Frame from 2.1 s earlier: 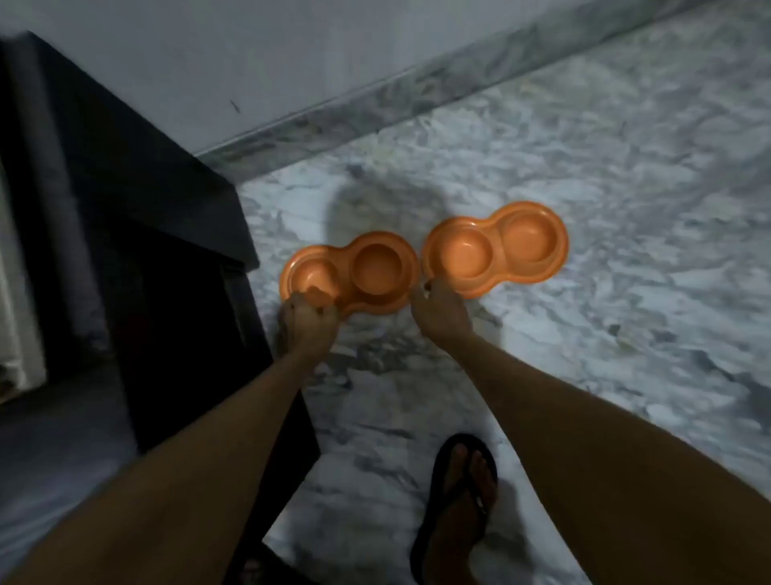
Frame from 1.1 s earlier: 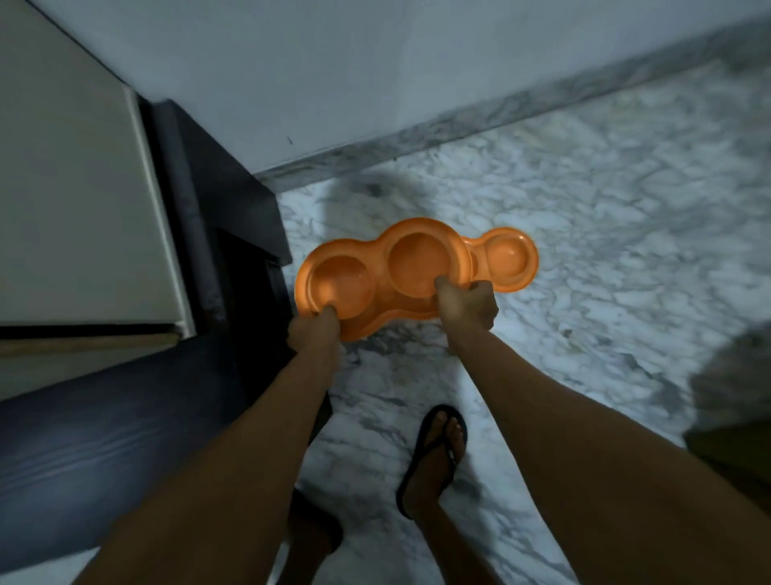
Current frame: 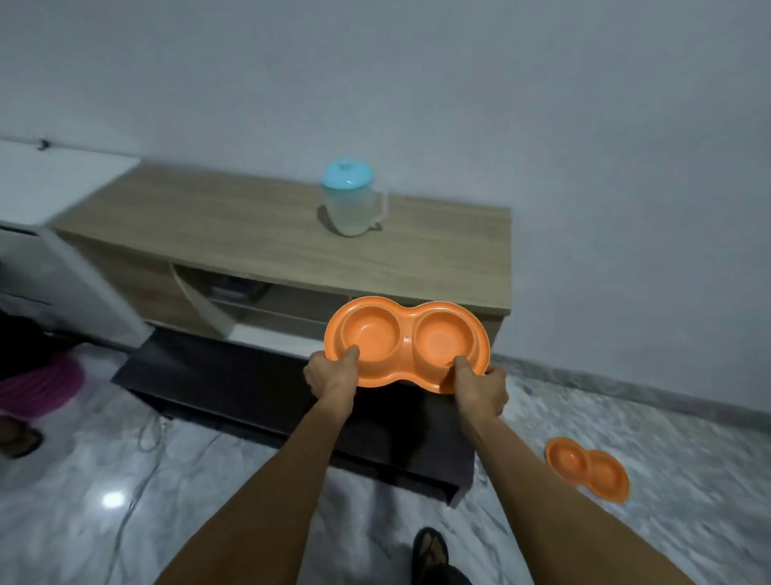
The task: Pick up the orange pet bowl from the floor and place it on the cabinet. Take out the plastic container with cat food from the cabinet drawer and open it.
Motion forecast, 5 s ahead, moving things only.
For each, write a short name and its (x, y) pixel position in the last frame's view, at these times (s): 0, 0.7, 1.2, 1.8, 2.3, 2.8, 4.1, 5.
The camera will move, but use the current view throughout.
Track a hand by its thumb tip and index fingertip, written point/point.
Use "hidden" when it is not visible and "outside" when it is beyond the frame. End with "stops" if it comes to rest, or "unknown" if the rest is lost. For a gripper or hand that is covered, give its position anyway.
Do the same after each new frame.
orange double pet bowl: (407, 344) (263, 232) (271, 219) (276, 220) stops
clear plastic food container: (237, 291) (237, 291) (237, 291) (237, 291) (237, 291) (237, 291) (195, 308) (170, 194)
clear clip lid with sticker: hidden hidden hidden hidden hidden hidden (197, 299) (172, 185)
left hand: (354, 345)/(341, 355) (219, 230)/(210, 247) (234, 209)/(225, 228) (237, 203)/(230, 222) (151, 252)/(164, 264) (193, 278)/(200, 287) (168, 299)/(181, 301) (148, 184)/(158, 188)
right hand: (460, 355)/(476, 369) (300, 231)/(319, 245) (297, 217)/(313, 233) (302, 220)/(316, 245) (254, 275)/(259, 286) (249, 291)/(251, 301) (215, 303)/(222, 303) (190, 190)/(191, 192)

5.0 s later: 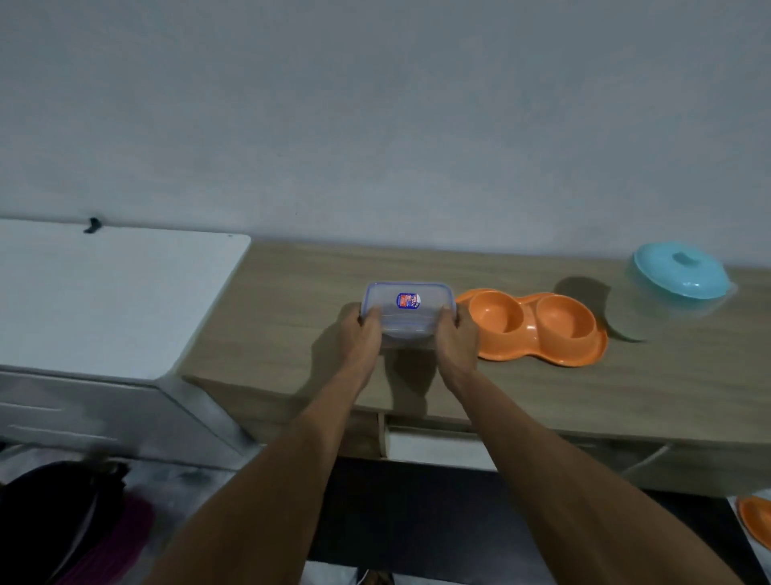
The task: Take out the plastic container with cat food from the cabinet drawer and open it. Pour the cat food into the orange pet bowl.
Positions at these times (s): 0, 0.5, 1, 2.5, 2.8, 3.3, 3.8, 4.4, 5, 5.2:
clear plastic food container: (408, 321) (396, 310) (397, 310) (396, 313) (395, 314) (396, 315) (396, 315) (396, 315) (394, 313) (403, 311)
clear clip lid with sticker: (408, 305) (398, 300) (397, 302) (396, 303) (397, 303) (397, 302) (403, 262) stops
left hand: (376, 310)/(381, 310) (364, 301)/(367, 296) (355, 267)/(355, 290) (402, 307)/(399, 312) (399, 305)/(391, 312) (359, 279)/(359, 299) (362, 251)/(358, 259) (379, 260)/(383, 271) (395, 234)/(388, 262) (392, 239)/(392, 272)
right hand: (443, 313)/(435, 313) (432, 305)/(424, 301) (437, 279)/(436, 294) (385, 266)/(398, 282) (384, 262)/(399, 282) (423, 280)/(439, 291) (437, 252)/(443, 262) (438, 262)/(445, 260) (427, 303)/(431, 314) (434, 295)/(435, 308)

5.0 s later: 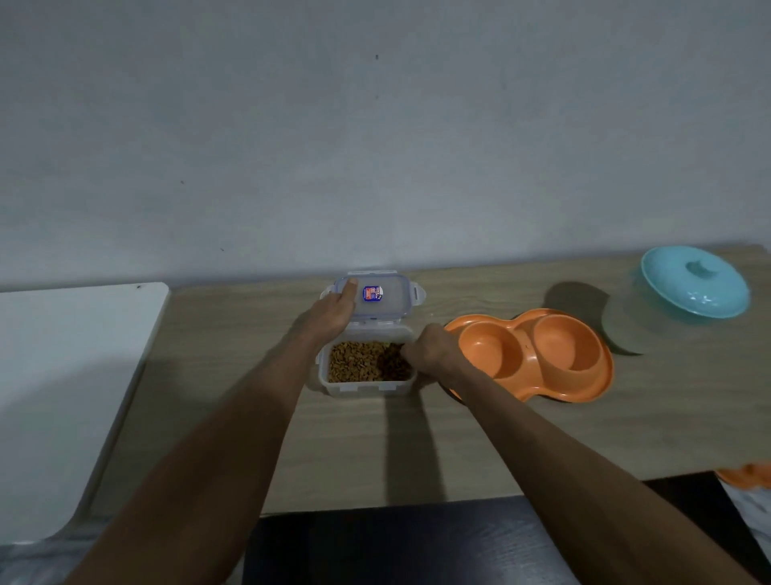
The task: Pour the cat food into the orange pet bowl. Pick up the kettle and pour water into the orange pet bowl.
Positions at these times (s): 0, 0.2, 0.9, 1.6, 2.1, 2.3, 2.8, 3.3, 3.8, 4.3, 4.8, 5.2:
clear plastic food container: (367, 361) (379, 360) (550, 309) (558, 323) (551, 329) (551, 328) (564, 315) (485, 280) (466, 289) stops
left hand: (356, 272)/(350, 297) (352, 276)/(358, 310) (491, 375)/(464, 345) (483, 396)/(447, 344) (481, 394)/(450, 346) (478, 394)/(451, 347) (487, 396)/(449, 346) (483, 394)/(445, 343) (482, 392)/(446, 340) (488, 396)/(453, 341) (596, 387)/(541, 324) (593, 380)/(534, 326)
right hand: (407, 350)/(413, 360) (416, 343)/(418, 355) (590, 299)/(605, 314) (561, 321)/(601, 324) (551, 331)/(590, 326) (551, 330)/(590, 324) (597, 301)/(622, 316) (525, 269)/(528, 275) (503, 271)/(501, 275) (542, 250)/(541, 267) (763, 221)/(740, 236) (734, 270)/(706, 286)

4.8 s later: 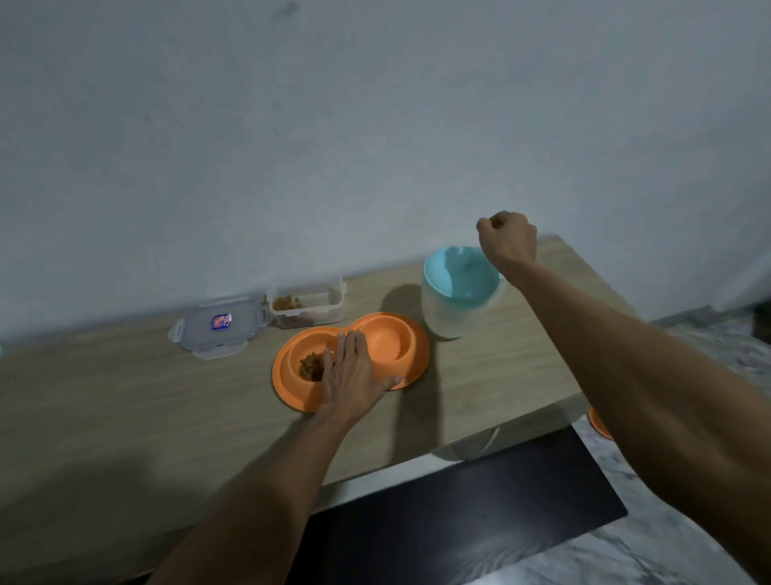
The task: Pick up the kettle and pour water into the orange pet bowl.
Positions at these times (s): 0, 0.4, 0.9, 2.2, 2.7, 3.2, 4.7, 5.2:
right hand: (487, 223)/(483, 235) (499, 261)/(486, 276) (479, 266)/(493, 274) (471, 259)/(483, 271) (470, 259)/(481, 270) (468, 256)/(477, 270) (466, 250)/(480, 261) (464, 250)/(479, 259)

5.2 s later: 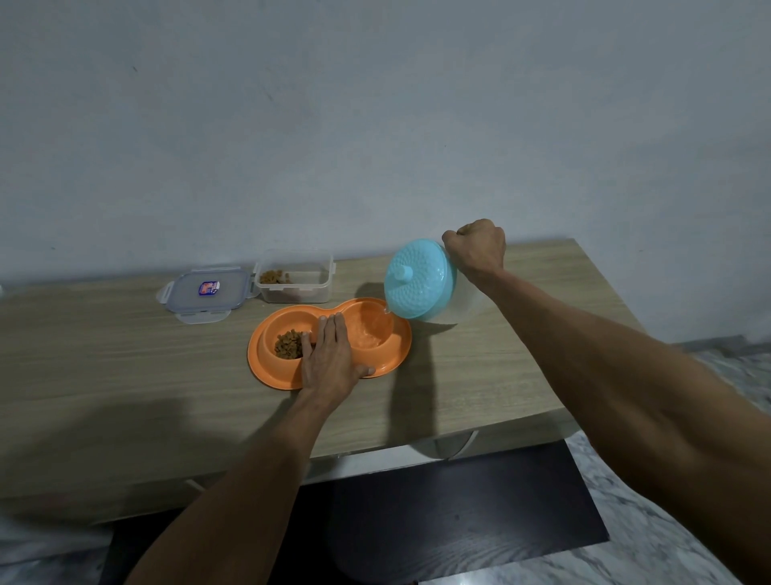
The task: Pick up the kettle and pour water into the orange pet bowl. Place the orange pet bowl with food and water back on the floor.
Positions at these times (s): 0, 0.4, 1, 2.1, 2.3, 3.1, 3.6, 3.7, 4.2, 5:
orange double pet bowl: (330, 343) (330, 343) (330, 343) (332, 341) (333, 350) (545, 431) outside outside outside (634, 422)
left hand: (374, 367)/(336, 311) (374, 367)/(336, 311) (374, 367)/(336, 312) (277, 335)/(260, 355) (278, 345)/(262, 358) (486, 411)/(463, 424) (751, 469)/(710, 471) outside/(760, 475) outside (603, 421)/(596, 427)
right hand: (456, 241)/(469, 251) (466, 246)/(479, 255) (472, 255)/(479, 262) (377, 332)/(404, 341) (382, 341)/(408, 350) (636, 453)/(647, 459) outside outside outside (674, 421)/(672, 426)

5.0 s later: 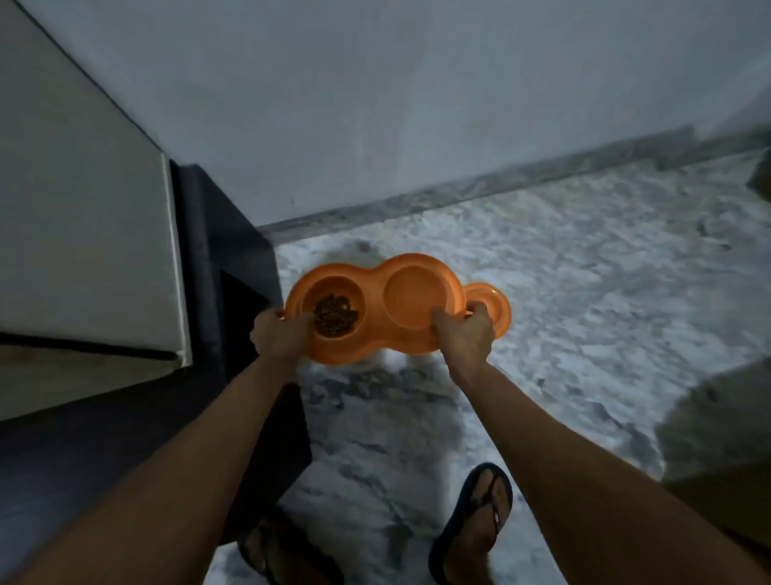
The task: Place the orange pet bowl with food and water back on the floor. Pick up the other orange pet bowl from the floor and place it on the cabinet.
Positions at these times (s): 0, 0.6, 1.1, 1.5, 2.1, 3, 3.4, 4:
orange double pet bowl: (375, 308) (352, 343) stops
orange double pet bowl: (479, 310) (479, 310) (479, 310) (479, 310) (460, 315) (556, 116) hidden hidden
left hand: (310, 314)/(302, 325) (315, 348)/(304, 353) (317, 344)/(306, 345) (348, 311)/(331, 308) (422, 314)/(409, 303) (382, 69)/(357, 152) unknown
right hand: (432, 303)/(451, 306) (385, 340)/(403, 339) (385, 340)/(400, 340) (441, 324)/(447, 331) (497, 316)/(511, 321) outside unknown

